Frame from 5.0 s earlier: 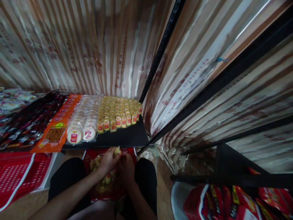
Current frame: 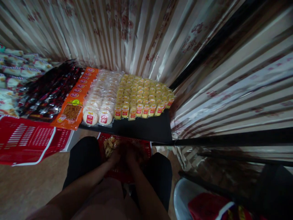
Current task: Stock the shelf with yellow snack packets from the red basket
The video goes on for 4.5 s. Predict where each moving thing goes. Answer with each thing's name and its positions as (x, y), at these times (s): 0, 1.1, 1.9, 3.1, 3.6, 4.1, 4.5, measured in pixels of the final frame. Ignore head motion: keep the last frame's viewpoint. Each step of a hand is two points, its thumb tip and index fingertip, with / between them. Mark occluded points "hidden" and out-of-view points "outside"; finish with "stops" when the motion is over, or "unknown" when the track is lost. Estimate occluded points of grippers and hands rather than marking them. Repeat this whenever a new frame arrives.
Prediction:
yellow snack packet with red label: hidden (142, 141) (169, 102) hidden hidden (173, 104) (170, 107)
left hand: (122, 154)/(126, 150) (142, 141)/(141, 139) (170, 102)/(171, 95) unknown
right hand: (127, 151)/(123, 149) (149, 141)/(145, 134) (159, 111)/(163, 108) (167, 114)/(171, 108) (166, 114)/(169, 107) (166, 114)/(168, 108) (166, 114)/(167, 109)

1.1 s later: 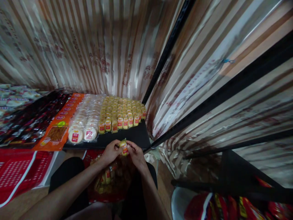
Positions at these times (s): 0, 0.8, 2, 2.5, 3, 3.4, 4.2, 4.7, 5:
yellow snack packet with red label: (124, 148) (141, 113) hidden hidden (145, 114) (144, 117) stops
left hand: (123, 147)/(122, 146) (140, 113)/(141, 108) unknown
right hand: (128, 146)/(125, 141) (135, 121)/(139, 119) (142, 123)/(145, 118) (141, 123)/(143, 117) (142, 123)/(143, 118) (141, 123)/(142, 119) (120, 160)/(119, 162) (123, 157)/(122, 158) (118, 156)/(117, 155)

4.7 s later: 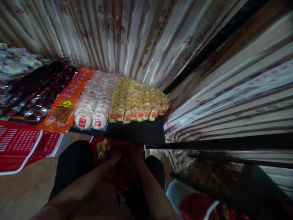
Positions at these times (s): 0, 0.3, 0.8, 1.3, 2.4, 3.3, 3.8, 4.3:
yellow snack packet with red label: hidden hidden (129, 155) (138, 142) (164, 109) (163, 111) (162, 113) (162, 113)
right hand: (131, 148)/(130, 148) (126, 147)/(125, 145) (132, 156)/(126, 152) (149, 148)/(141, 144) (153, 121)/(158, 114) (160, 124)/(164, 116) (159, 124)/(163, 115) (161, 125)/(164, 116)

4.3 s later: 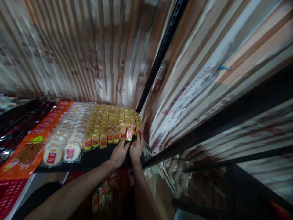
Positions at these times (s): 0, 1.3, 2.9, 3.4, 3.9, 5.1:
left hand: (125, 149)/(130, 143) (130, 144)/(134, 138) (93, 195)/(100, 189) (86, 206)/(88, 197) (89, 209)/(95, 196) (103, 180)/(103, 169)
right hand: (137, 142)/(138, 132) (136, 140)/(137, 132) (99, 186)/(96, 185) unknown

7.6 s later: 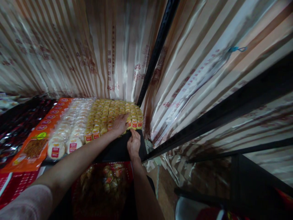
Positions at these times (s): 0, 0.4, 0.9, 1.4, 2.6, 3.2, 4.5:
left hand: (127, 124)/(130, 116) (127, 123)/(131, 119) (128, 121)/(129, 119) (127, 122)/(128, 120) (128, 123)/(128, 121) (102, 185)/(110, 182) unknown
right hand: (133, 138)/(130, 129) (131, 138)/(130, 127) (132, 138)/(130, 128) (132, 138)/(129, 128) (132, 138)/(130, 128) (120, 148)/(119, 139) unknown

